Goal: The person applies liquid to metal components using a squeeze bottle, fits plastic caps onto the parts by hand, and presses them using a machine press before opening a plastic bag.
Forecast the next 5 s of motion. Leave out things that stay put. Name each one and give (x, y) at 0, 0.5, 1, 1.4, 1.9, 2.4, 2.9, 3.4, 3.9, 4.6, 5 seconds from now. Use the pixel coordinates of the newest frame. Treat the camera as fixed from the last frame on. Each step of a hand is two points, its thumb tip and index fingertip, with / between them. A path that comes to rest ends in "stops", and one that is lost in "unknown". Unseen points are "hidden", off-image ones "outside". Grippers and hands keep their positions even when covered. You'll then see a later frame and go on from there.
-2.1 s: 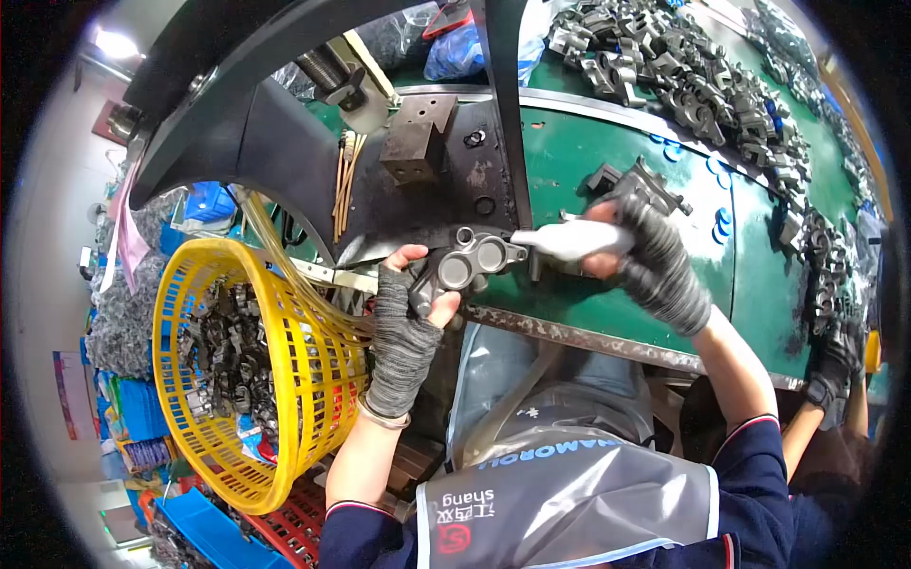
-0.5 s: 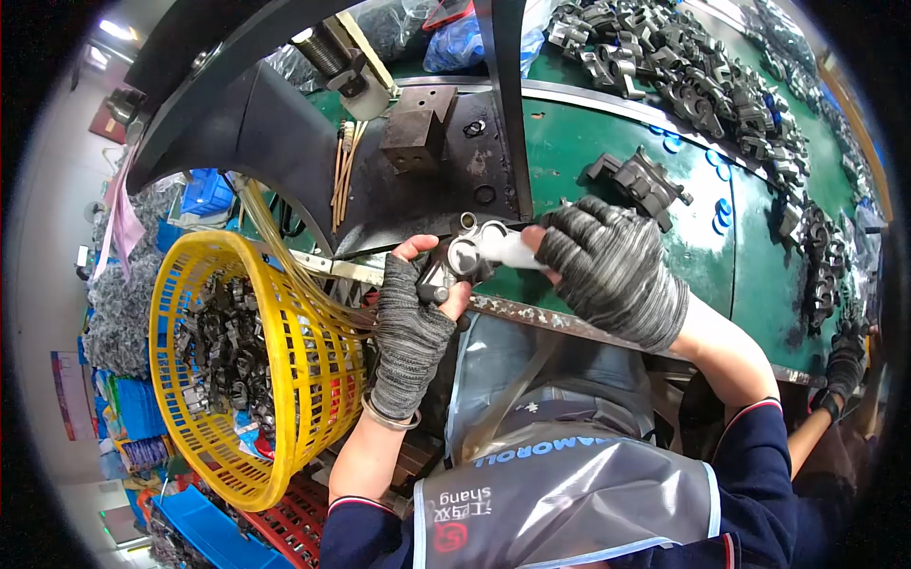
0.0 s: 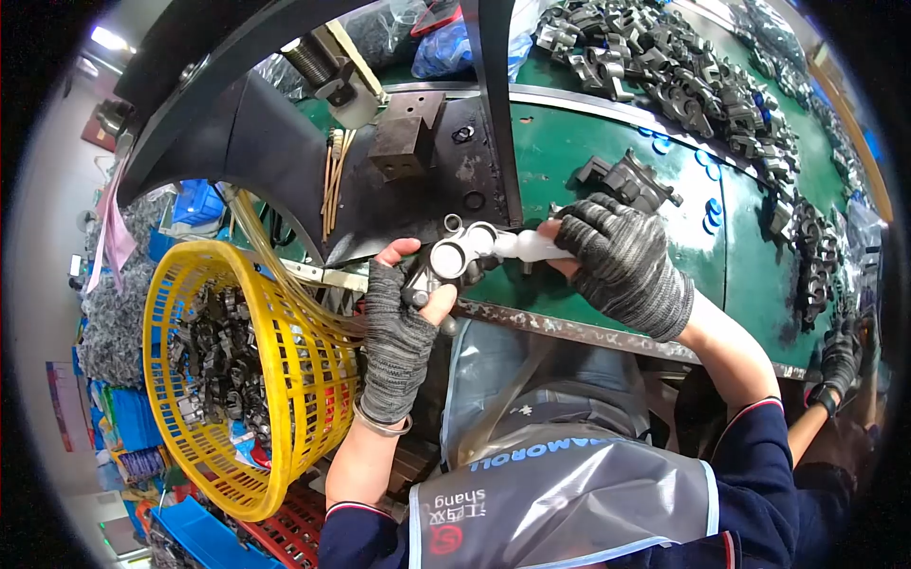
white squeeze bottle: (534, 246) (537, 252) (489, 249) (533, 212) (696, 227) (664, 271) (649, 259) (647, 250) (608, 272) (596, 278) (712, 221)
grey metal brake caliper: (458, 257) (455, 258) (456, 252) (421, 239) (347, 212) stops
grey metal brake caliper: (545, 257) (545, 257) (545, 257) (545, 257) (545, 257) (588, 249) (580, 254) (575, 250) (557, 242) (541, 245) (458, 250)
left hand: (454, 289)/(419, 244) (451, 291)/(416, 244) (451, 283)/(413, 241) (385, 269)/(371, 238) (415, 281)/(361, 251) (567, 282)/(558, 220) (557, 293)/(549, 232) (550, 291)/(543, 229) (533, 285)/(526, 221) (517, 286)/(510, 220) (409, 267)/(425, 227)
right hand: (563, 264)/(554, 232) (567, 265)/(555, 234) (525, 264)/(510, 228) (547, 235)/(543, 195) (702, 238)/(689, 214) (666, 291)/(673, 257) (666, 278)/(669, 248) (666, 272)/(668, 241) (635, 292)/(633, 260) (622, 298)/(618, 265) (722, 229)/(710, 207)

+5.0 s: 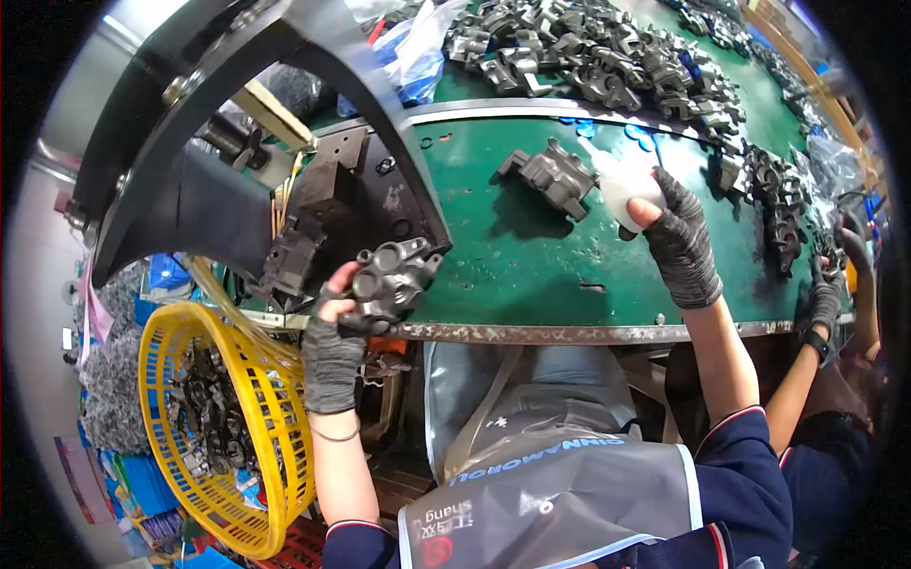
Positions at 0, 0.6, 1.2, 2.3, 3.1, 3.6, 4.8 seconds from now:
white squeeze bottle: (628, 195) (700, 232) (637, 244) (606, 263) (603, 166) (445, 168) (445, 167)
grey metal brake caliper: (552, 179) (573, 206) (545, 253) (536, 246) (530, 269) (510, 262) (512, 263)
left hand: (344, 302)/(356, 262) (554, 236)/(576, 192) (548, 250)/(535, 230) (526, 242)/(524, 226) (503, 265)/(521, 250) (525, 300)/(485, 245) (517, 293)/(488, 250)
right hand: (636, 201)/(627, 181) (703, 241)/(691, 220) (642, 260)/(643, 233) (623, 287)/(619, 247) (606, 177)/(597, 156) (461, 177)/(447, 154) (562, 176)/(576, 135)

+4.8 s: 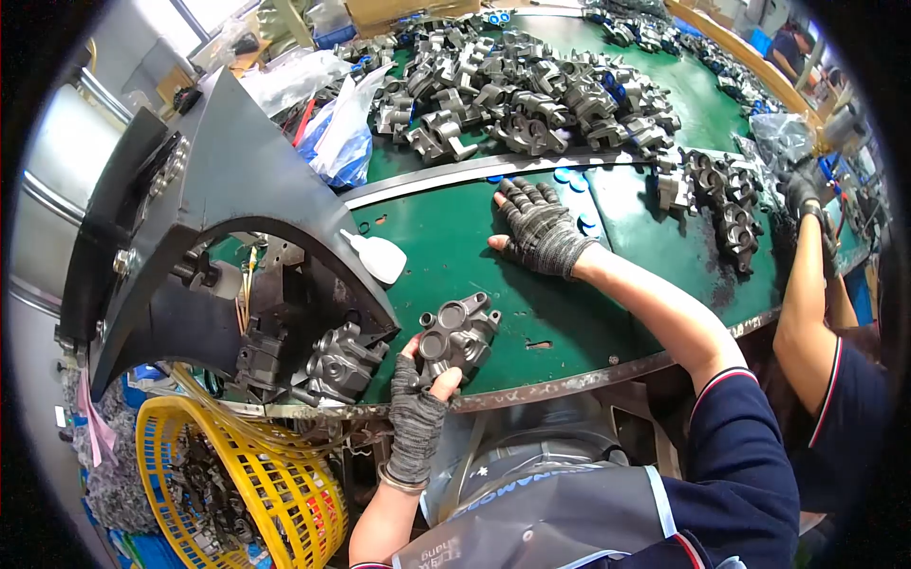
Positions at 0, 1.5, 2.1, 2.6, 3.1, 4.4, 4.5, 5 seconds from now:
grey metal brake caliper: (455, 337) (453, 349) (454, 349) (463, 359) stops
round blue plastic cap: hidden hidden (557, 174) (542, 196) (528, 278) (488, 338) stops
left hand: (459, 370)/(428, 332) (453, 382)/(419, 337) (454, 382)/(420, 337) (456, 390)/(425, 338) (461, 390)/(431, 336) stops
right hand: (493, 240)/(503, 194) (515, 200)/(507, 192) (565, 172)/(568, 163) (544, 192)/(554, 188) (548, 294)/(542, 265) (532, 272)/(523, 237) (519, 264)/(515, 233) (528, 237)/(528, 222)

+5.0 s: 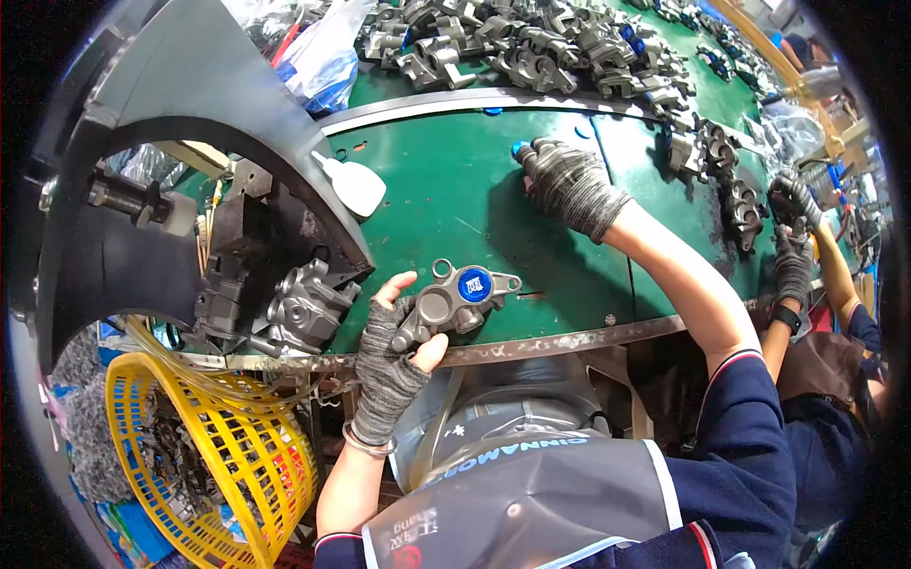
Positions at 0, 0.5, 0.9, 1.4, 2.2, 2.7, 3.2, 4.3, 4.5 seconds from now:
grey metal brake caliper: (309, 306) (309, 306) (309, 306) (309, 306) (309, 306) (309, 306) (309, 306) (341, 310) (340, 310)
grey metal brake caliper: (454, 302) (455, 302) (456, 301) (456, 303) (413, 322) (412, 322) (468, 286) stops
round blue plastic cap: (475, 284) (474, 284) (473, 287) (474, 287) hidden hidden (474, 246) (487, 242) (487, 242)
round blue plastic cap: (519, 174) (519, 174) (519, 174) (528, 210) (434, 302) (429, 299) (438, 258) (452, 248) (452, 248)
round blue plastic cap: (520, 149) (520, 149) (520, 149) (520, 149) (520, 149) (520, 149) (523, 152) (498, 176) (373, 285)
right hand: (528, 176)/(529, 160) (540, 172)/(544, 160) (545, 215)/(538, 180) (541, 220)/(522, 197) (452, 320)/(432, 279) (442, 321)/(425, 276) (526, 168)/(527, 137) (506, 188)/(504, 162) (388, 291)/(359, 263)

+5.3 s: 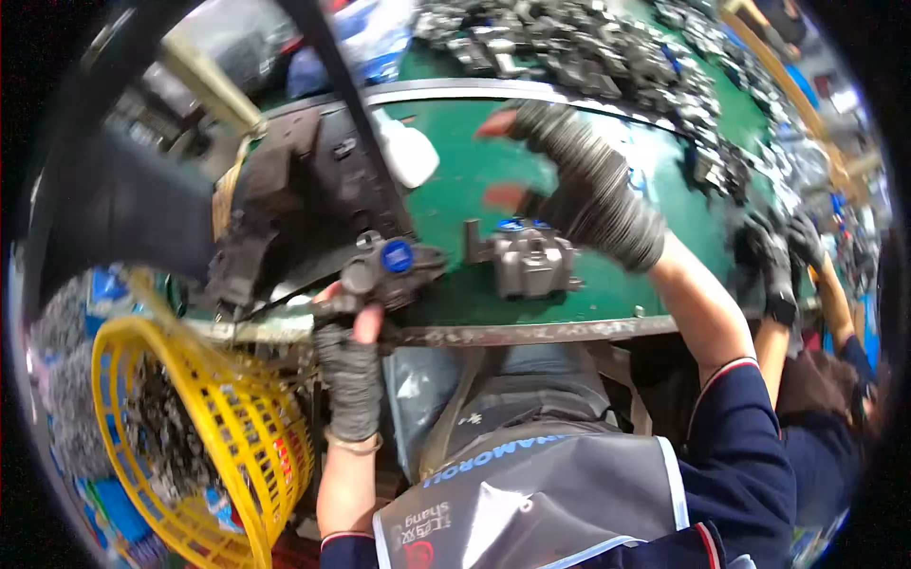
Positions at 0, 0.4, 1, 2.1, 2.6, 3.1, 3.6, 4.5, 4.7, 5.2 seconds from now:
grey metal brake caliper: (239, 267) (239, 267) (239, 267) (239, 267) (239, 267) (239, 267) (236, 269) (282, 307) stops
grey metal brake caliper: (384, 272) (400, 270) (397, 271) (400, 274) (371, 294) (384, 274) (394, 262) stops
round blue plastic cap: (397, 256) (405, 256) (406, 259) (419, 258) (411, 246) (403, 233) (397, 228) stops
round blue plastic cap: hidden (635, 169) (570, 175) (444, 218) (373, 273) (366, 250) (363, 240) stops
round blue plastic cap: hidden hidden hidden (615, 190) (615, 190) (627, 190) (637, 190) (616, 194) (617, 189) (359, 257)
left hand: (375, 306)/(350, 283) (384, 298)/(364, 274) (386, 300)/(365, 275) (385, 305)/(357, 273) (385, 305)/(360, 278) (354, 317)/(350, 287) (216, 304)/(221, 295) (255, 334)/(260, 335) (261, 336)/(268, 333) (282, 338)/(268, 321)
right hand: (496, 192)/(496, 136) (628, 180)/(633, 169) (593, 172)/(592, 150) (466, 230)/(443, 195) (384, 288)/(367, 248) (521, 164)/(512, 112) (635, 202)/(641, 183) (623, 205)/(625, 183) (619, 201)/(623, 173) (396, 255)/(386, 221)

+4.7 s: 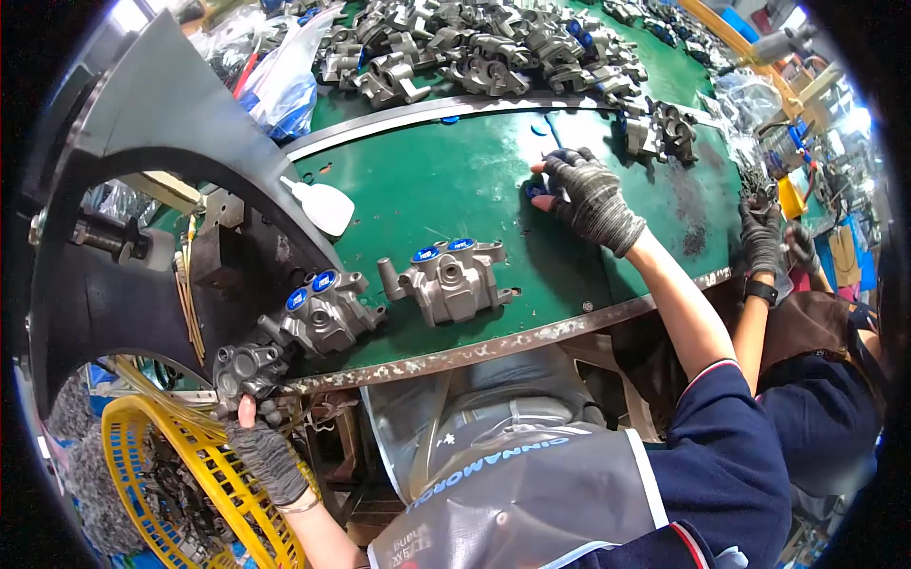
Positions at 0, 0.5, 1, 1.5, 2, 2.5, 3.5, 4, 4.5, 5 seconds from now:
grey metal brake caliper: (251, 373) (254, 368) (245, 375) (250, 364) (247, 372) (247, 371) (245, 368) (244, 392) (246, 388) (246, 374)
round blue plastic cap: (534, 189) (277, 325) (232, 376) (254, 358) (249, 361) (240, 363) (251, 357) (249, 359) stops
round blue plastic cap: hidden hidden hidden hidden (546, 154) (522, 181) (314, 319) (220, 397) (220, 391) (230, 378)
left hand: (235, 397)/(243, 393) (252, 396)/(239, 382) (249, 395)/(232, 382) (245, 399)/(229, 382) (242, 395)/(234, 372) (242, 398)/(243, 382) (243, 391)/(229, 369) (254, 396)/(235, 380) (253, 394)/(239, 379) (241, 397)/(228, 383)
right hand: (542, 199)/(541, 169) (312, 314)/(295, 287) (251, 374)/(229, 355) (250, 340)/(222, 297) (546, 166)/(554, 148) (543, 170)/(544, 155) (518, 185)/(521, 165) (234, 395)/(210, 380) (230, 396)/(213, 370) (211, 346)/(185, 316)

